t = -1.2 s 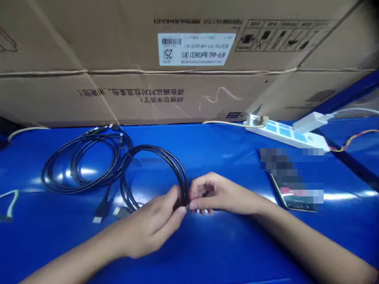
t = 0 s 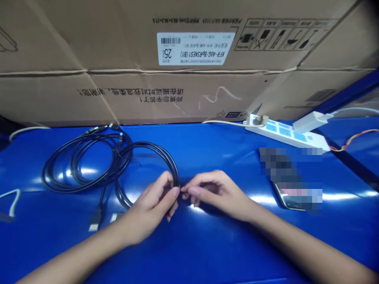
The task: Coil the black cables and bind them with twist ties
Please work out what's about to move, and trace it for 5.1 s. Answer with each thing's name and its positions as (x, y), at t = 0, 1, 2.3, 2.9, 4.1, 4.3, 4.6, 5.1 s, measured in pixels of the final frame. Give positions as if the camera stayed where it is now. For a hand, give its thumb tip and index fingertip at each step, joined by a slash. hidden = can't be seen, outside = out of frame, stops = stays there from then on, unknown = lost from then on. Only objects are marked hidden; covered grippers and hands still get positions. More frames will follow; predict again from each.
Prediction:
right hand: (185, 192)/(182, 196) (182, 194)/(182, 188) (181, 189)/(182, 186) (184, 190)/(183, 189) (182, 190)/(182, 190) (186, 190)/(185, 199) (182, 196)/(186, 198) (182, 200)/(187, 194)

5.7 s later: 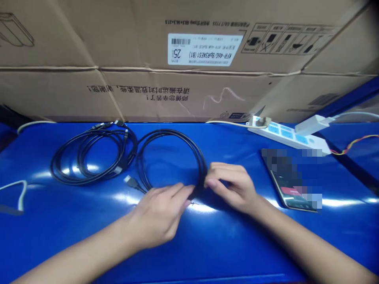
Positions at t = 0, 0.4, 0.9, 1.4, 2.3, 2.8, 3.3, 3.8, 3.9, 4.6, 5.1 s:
black HDMI cable: (171, 164) (179, 157) (184, 156) (190, 153) stops
black HDMI cable: (88, 157) (88, 157) (88, 157) (106, 168) (160, 201) (150, 190) (149, 192) (149, 192) (150, 192) (136, 186) (143, 186)
black twist tie: hidden hidden hidden hidden hidden (186, 188) (190, 190) (189, 192) (189, 192) (178, 182) (183, 188)
left hand: (185, 201)/(194, 189) (152, 176)/(174, 177) (138, 147)/(123, 149) unknown
right hand: (205, 182)/(204, 193) (187, 196)/(182, 187) (190, 182)/(182, 182) (189, 182)/(182, 181) (191, 186)/(183, 164) (194, 198)/(185, 190) (193, 199)/(187, 187) (193, 196)/(186, 192) (191, 196)/(187, 192) (199, 188)/(179, 185) (193, 192)/(185, 187)

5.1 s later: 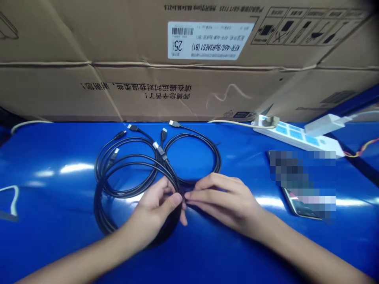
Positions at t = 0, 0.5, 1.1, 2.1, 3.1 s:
black HDMI cable: (138, 200) (139, 202) (131, 200) (143, 206) (142, 205)
black twist tie: (184, 196) (189, 201) (189, 191) (192, 205) (185, 195)
left hand: (187, 191)/(179, 200) (190, 199)/(187, 205) (178, 180)/(174, 187) (194, 201)/(191, 206) (187, 192)/(191, 186)
right hand: (196, 201)/(186, 196) (191, 203)/(194, 207) (191, 194)/(198, 201) (194, 210)/(197, 208) (192, 206)/(187, 201)

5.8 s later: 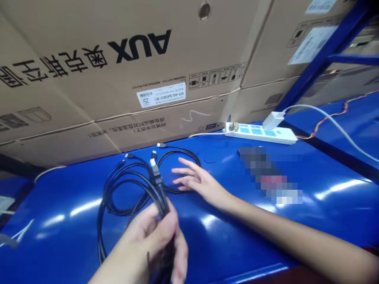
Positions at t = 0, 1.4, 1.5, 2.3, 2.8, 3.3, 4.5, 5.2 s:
black twist tie: hidden (180, 208) (180, 210) (182, 199) (183, 201) (184, 206) (183, 202) (182, 202)
right hand: (179, 182)/(177, 160) (183, 213)/(184, 219) (183, 212)/(184, 218) (192, 198)/(185, 191) (191, 197)/(185, 197) (190, 203)/(188, 211) (184, 193)/(186, 194) (188, 202)/(183, 201)

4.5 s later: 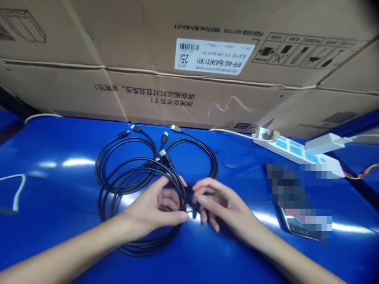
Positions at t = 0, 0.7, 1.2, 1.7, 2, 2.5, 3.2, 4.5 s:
black HDMI cable: (142, 206) (140, 206) (139, 206) (139, 206) (140, 207) (138, 207) (141, 208) (148, 217)
black twist tie: (192, 207) (190, 205) (188, 208) (191, 219) (190, 216) (191, 217) (197, 214) (225, 159)
left hand: (191, 220)/(184, 186) (190, 216)/(183, 184) (188, 212)/(181, 184) (188, 215)/(181, 184) (191, 223)/(184, 190) (189, 217)/(182, 185) (190, 217)/(183, 185) (197, 250)/(195, 205)
right hand: (198, 198)/(196, 196) (196, 207)/(190, 205) (193, 209)/(188, 191) (193, 222)/(185, 201) (191, 216)/(193, 218) (200, 215)/(202, 211) (191, 224)/(186, 185) (229, 158)/(235, 165)

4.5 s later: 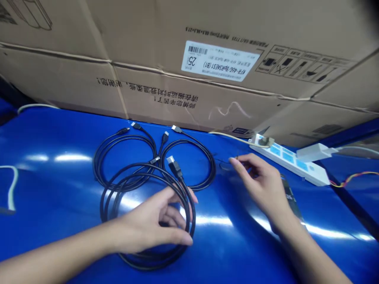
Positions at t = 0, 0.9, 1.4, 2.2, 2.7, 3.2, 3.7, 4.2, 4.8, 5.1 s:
black HDMI cable: (147, 215) (155, 215) (166, 191) (183, 190) (184, 176) (187, 175) (187, 164) (182, 160) (208, 151) (185, 198)
left hand: (195, 249)/(194, 204) (139, 160)/(121, 172) (150, 154)/(151, 167) (141, 149)/(157, 148) (134, 143)/(152, 134) (144, 145)/(146, 141) (140, 144)/(128, 151) (136, 141)/(122, 146) (105, 124)/(100, 124) (161, 159)/(152, 166)
right hand: (229, 161)/(233, 168) (194, 207)/(184, 198) (204, 189)/(194, 180) (240, 199)/(225, 188) (230, 186)/(224, 168) (231, 178)/(226, 164) (229, 169)/(229, 170) (236, 162)/(234, 163) (252, 158)/(262, 152) (220, 174)/(212, 169)

